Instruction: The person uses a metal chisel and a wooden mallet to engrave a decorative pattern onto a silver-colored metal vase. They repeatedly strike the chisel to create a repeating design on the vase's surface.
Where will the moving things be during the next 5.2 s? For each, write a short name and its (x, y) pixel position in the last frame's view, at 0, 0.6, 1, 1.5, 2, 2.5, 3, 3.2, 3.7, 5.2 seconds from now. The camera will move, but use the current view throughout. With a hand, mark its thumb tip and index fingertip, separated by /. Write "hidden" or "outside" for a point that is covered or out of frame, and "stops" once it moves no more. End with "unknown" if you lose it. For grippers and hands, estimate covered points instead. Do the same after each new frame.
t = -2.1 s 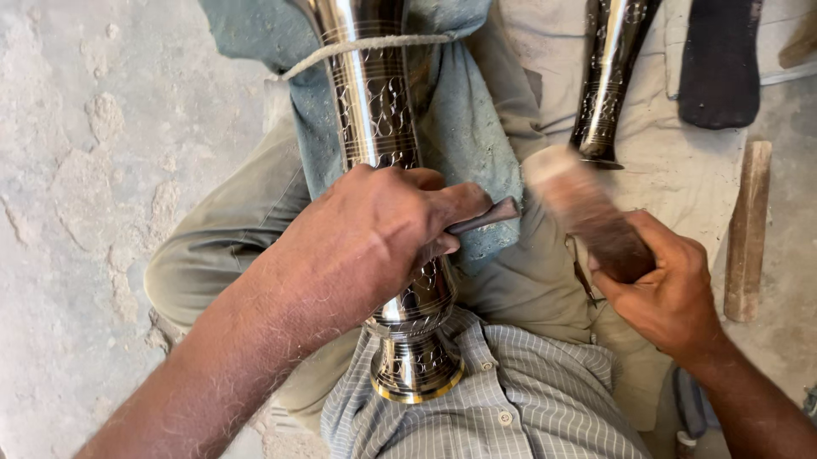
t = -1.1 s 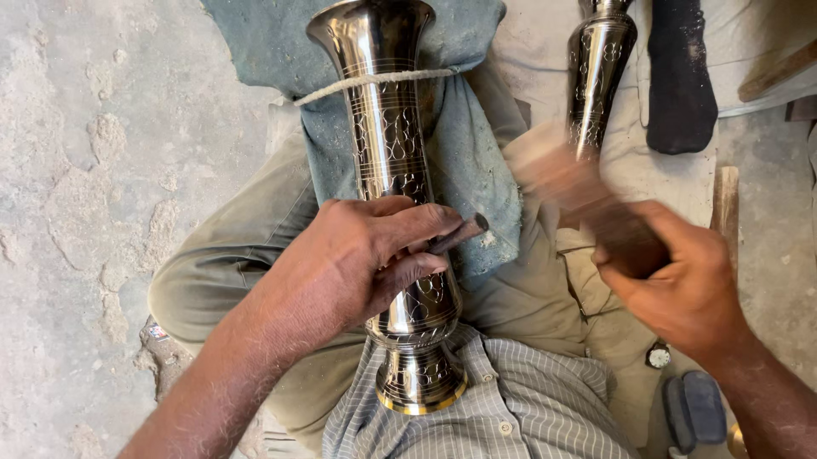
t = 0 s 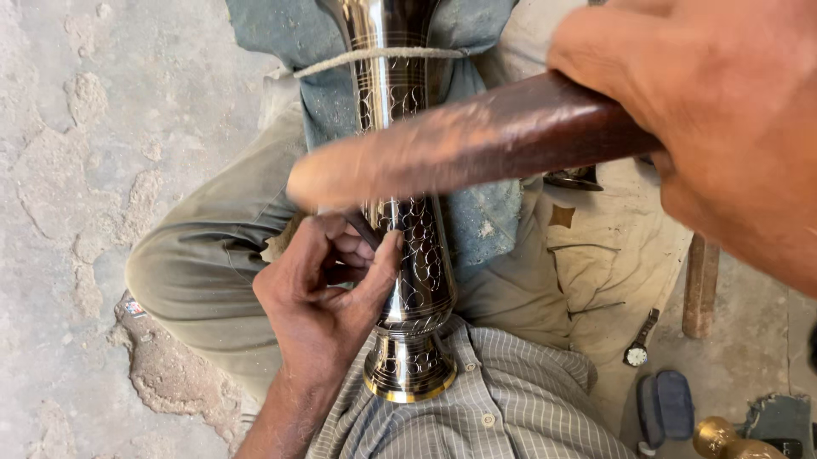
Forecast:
metal chisel: (366, 231) (448, 213) (468, 238) (470, 266) (432, 244) (429, 227) (380, 231) (382, 236) (422, 223) (441, 247)
dark wooden mallet stick: (536, 128) (631, 145) (600, 248) (583, 300) (693, 264) (624, 173) (682, 85) (600, 97) (663, 126) (679, 262)
left hand: (395, 233)/(365, 226) (437, 246)/(443, 194) (453, 255)/(479, 215) (472, 279)/(515, 254) (443, 263)/(457, 216) (431, 257)/(430, 207) (405, 251)/(373, 210) (417, 248)/(393, 206) (435, 250)/(419, 199) (455, 272)/(466, 228)
right hand: (605, 134)/(594, 82) (597, 236)/(613, 204) (593, 292)/(604, 267) (569, 332)/(591, 307) (603, 302)/(630, 271) (618, 242)/(624, 211) (613, 185)/(579, 130) (620, 181)/(595, 123) (624, 231)/(614, 165) (591, 303)/(610, 276)

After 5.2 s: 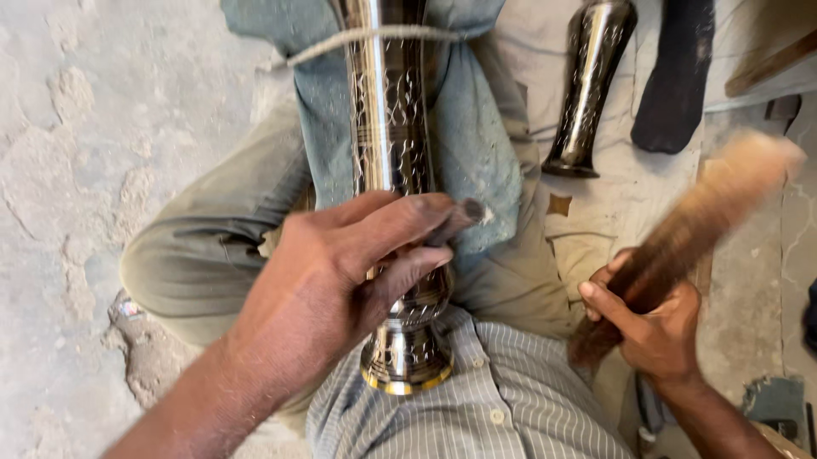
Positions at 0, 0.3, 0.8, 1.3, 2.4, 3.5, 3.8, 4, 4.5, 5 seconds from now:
metal chisel: (440, 232) (416, 212) (416, 219) (386, 234) (466, 258) (411, 219) (422, 229) (426, 238) (384, 251) (367, 261)
dark wooden mallet stick: (677, 245) (648, 184) (594, 139) (611, 129) (580, 275) (591, 159) (529, 193) (535, 204) (533, 185) (545, 184)
left hand: (456, 257)/(466, 211) (428, 249)/(422, 187) (426, 250)/(413, 200) (413, 251)/(380, 214) (425, 249)/(480, 229) (424, 254)/(405, 200) (427, 261)/(418, 209) (424, 264)/(429, 214) (406, 268)/(379, 241) (398, 273)/(375, 266)
right hand: (590, 290)/(608, 262) (591, 274)/(600, 212) (614, 217)/(580, 160) (630, 192)/(605, 138) (575, 324)/(586, 293) (590, 239)/(596, 200) (581, 231)/(566, 187) (579, 215)/(570, 176) (592, 200)/(559, 142) (605, 172)/(565, 140)

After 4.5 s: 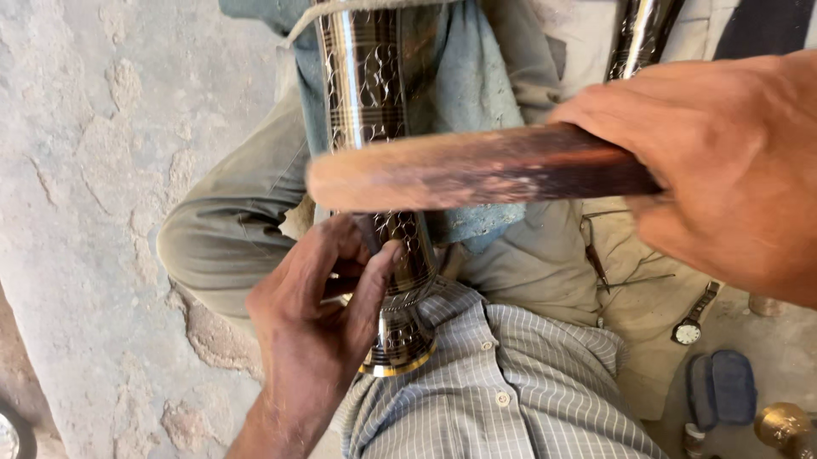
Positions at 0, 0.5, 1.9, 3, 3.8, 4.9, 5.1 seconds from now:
metal chisel: (369, 236) (353, 245) (420, 229) (448, 255) (369, 258) hidden hidden
dark wooden mallet stick: (536, 163) (543, 163) (591, 173) (624, 289) (550, 212) (480, 226) (518, 222)
left hand: (392, 253)/(364, 226) (386, 258)/(361, 250) (426, 255)/(422, 210) (446, 278)/(471, 250) (393, 262)/(377, 239) (385, 267)/(351, 244) (385, 262)/(355, 238)
right hand: (606, 180)/(565, 114) (616, 149)/(564, 112) (603, 226)/(599, 198) (581, 297)/(594, 281) (621, 222)/(598, 174) (577, 207)/(565, 154) (572, 204)/(567, 157)

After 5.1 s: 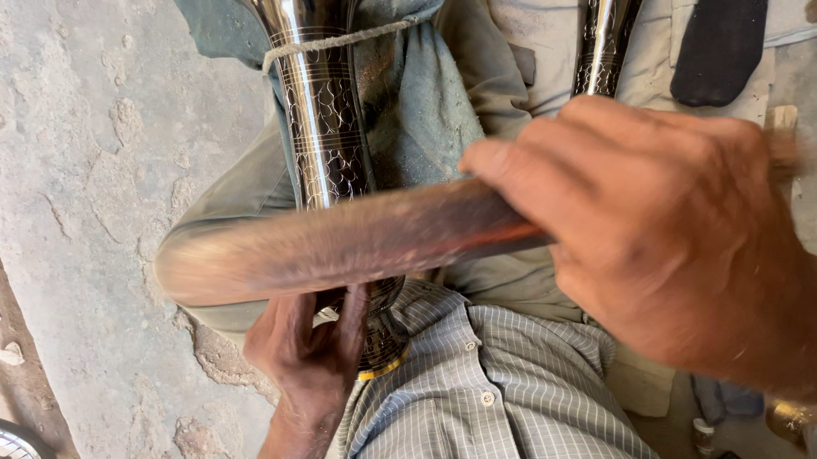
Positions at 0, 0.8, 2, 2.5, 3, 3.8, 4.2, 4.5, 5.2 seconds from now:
large engraved metal vase: (329, 168) (329, 168) (329, 168) (329, 168) (332, 186) (339, 189) (364, 185) (351, 178) (351, 178)
metal chisel: hidden (389, 231) (423, 288) (230, 219) (273, 227) (294, 222) (314, 238) (348, 184) (404, 212)
dark wooden mallet stick: (453, 223) (548, 149) (566, 304) (527, 233) (536, 255) (536, 255) (536, 255) (531, 232) (614, 199)
left hand: (359, 270)/(328, 249) (394, 257)/(389, 217) (389, 269)/(386, 291) (247, 225)/(258, 223) (265, 227)/(292, 237) (295, 216)/(320, 230) (320, 232)/(316, 205) (376, 230)/(366, 201) (400, 237)/(433, 192)
right hand: (514, 204)/(500, 161) (563, 231)/(559, 194) (561, 317)/(571, 295) (537, 282)/(551, 255) (410, 361)/(390, 303) (430, 341)/(410, 300) (451, 306)/(455, 261) (523, 266)/(550, 207) (599, 255)/(608, 226)

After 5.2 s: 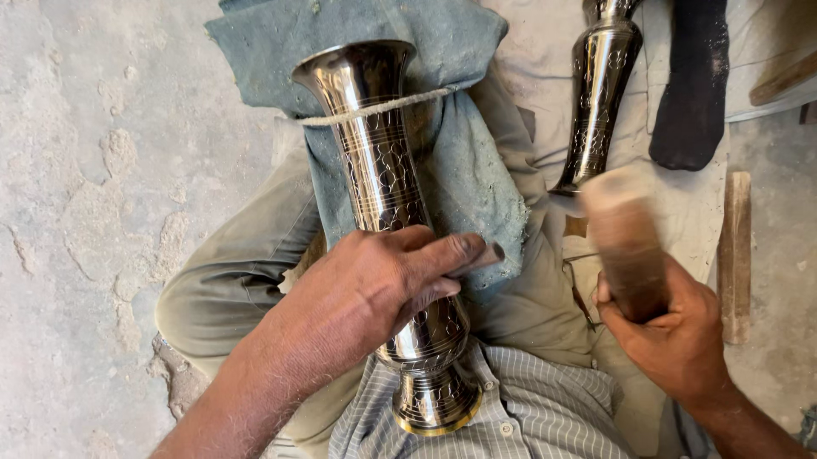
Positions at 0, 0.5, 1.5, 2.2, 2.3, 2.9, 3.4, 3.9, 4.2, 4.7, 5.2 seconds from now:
large engraved metal vase: (389, 227) (389, 227) (389, 227) (373, 235) (371, 235) (376, 236) (386, 235) stops
metal chisel: (457, 268) (459, 275) (284, 303) (318, 281) (315, 283) (312, 287) (324, 257) (317, 277) (325, 272) (338, 256) (311, 310)
dark wooden mallet stick: (631, 255) (616, 260) (656, 211) (539, 283) stops
left hand: (454, 293)/(484, 249) (457, 298)/(491, 259) (327, 282)/(301, 269) (311, 281)/(331, 290) (307, 278)/(328, 290) (317, 274)/(336, 288) (325, 265)/(344, 282) (321, 278)/(340, 295) (331, 271)/(349, 287) (325, 259)/(346, 273) (323, 298)/(329, 281)
right hand: (610, 303)/(618, 277) (613, 290)/(618, 257) (567, 279)/(592, 226) (460, 402)/(431, 352) (451, 401)/(432, 343) (446, 389)/(441, 326) (434, 398)/(430, 332) (444, 395)/(458, 311) (446, 390)/(464, 279) (455, 379)/(480, 276) (490, 350)/(484, 297)

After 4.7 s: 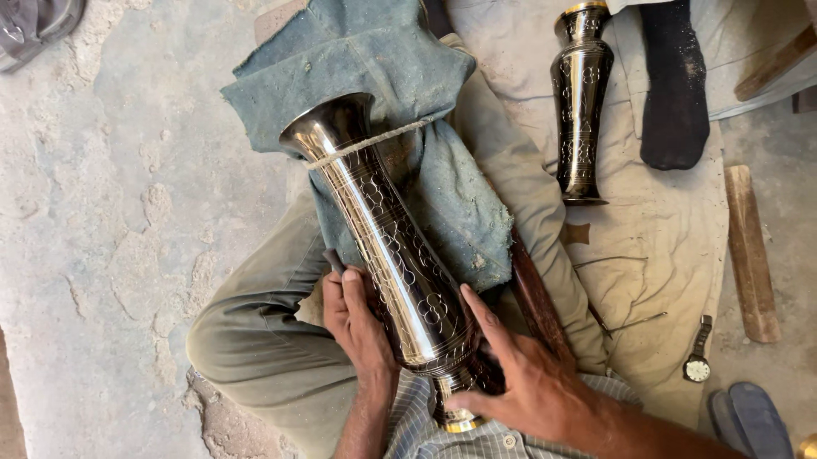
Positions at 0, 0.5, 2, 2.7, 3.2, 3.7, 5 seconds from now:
large engraved metal vase: (387, 256) (389, 256) (385, 263) (391, 244) (391, 244) (394, 242) (377, 241)
metal chisel: (345, 275) (323, 327) (331, 244) (324, 258) (342, 272) (328, 263) (413, 255)
dark wooden mallet stick: (531, 288) (531, 288) (531, 288) (532, 291) (614, 255) (486, 263) (612, 198)
left hand: (333, 279)/(353, 291) (332, 315)/(338, 300) (332, 234)/(354, 222) (340, 254)/(327, 235) (350, 272)/(341, 253) (332, 262)/(323, 242) (434, 287)/(431, 234)
right hand: (464, 388)/(480, 286) (497, 358)/(489, 307) (452, 395)/(450, 276) (510, 313)/(517, 264) (583, 314)/(577, 250) (498, 335)/(504, 311) (575, 320)/(590, 278)

